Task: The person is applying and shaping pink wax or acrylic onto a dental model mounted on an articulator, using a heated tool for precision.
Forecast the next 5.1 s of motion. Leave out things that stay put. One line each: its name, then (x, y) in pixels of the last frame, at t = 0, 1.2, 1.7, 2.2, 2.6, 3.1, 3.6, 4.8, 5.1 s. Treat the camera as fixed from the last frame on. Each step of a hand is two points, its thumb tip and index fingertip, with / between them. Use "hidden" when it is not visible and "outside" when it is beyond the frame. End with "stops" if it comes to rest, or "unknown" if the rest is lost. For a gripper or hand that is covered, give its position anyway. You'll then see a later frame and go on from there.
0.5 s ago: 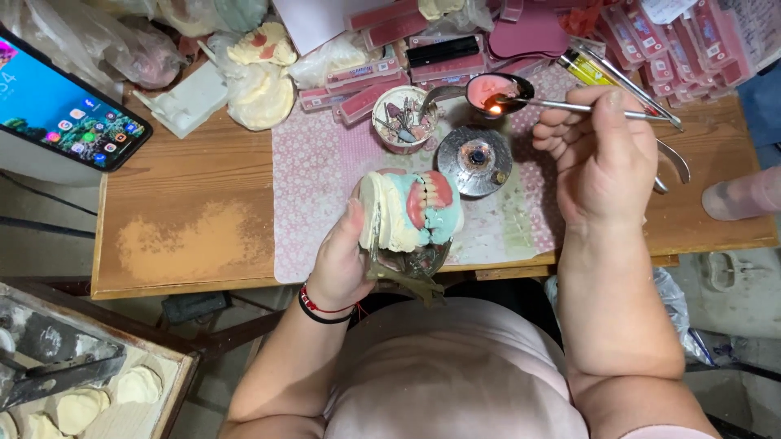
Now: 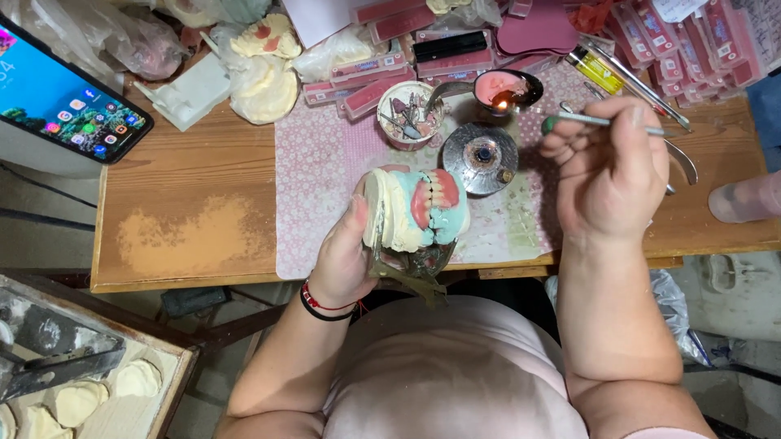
metal wax knife with pointed end: (602, 122) (533, 203) (534, 196) (531, 197) (528, 193) (517, 183) (517, 186) (639, 155) (555, 181)
right hand: (631, 106)/(594, 108) (558, 200)/(527, 198) (562, 193)/(529, 193) (564, 189)/(533, 190) (558, 186)/(530, 185) (554, 172)/(524, 175) (556, 173)/(522, 179) (627, 180)/(625, 112) (561, 185)/(553, 168)

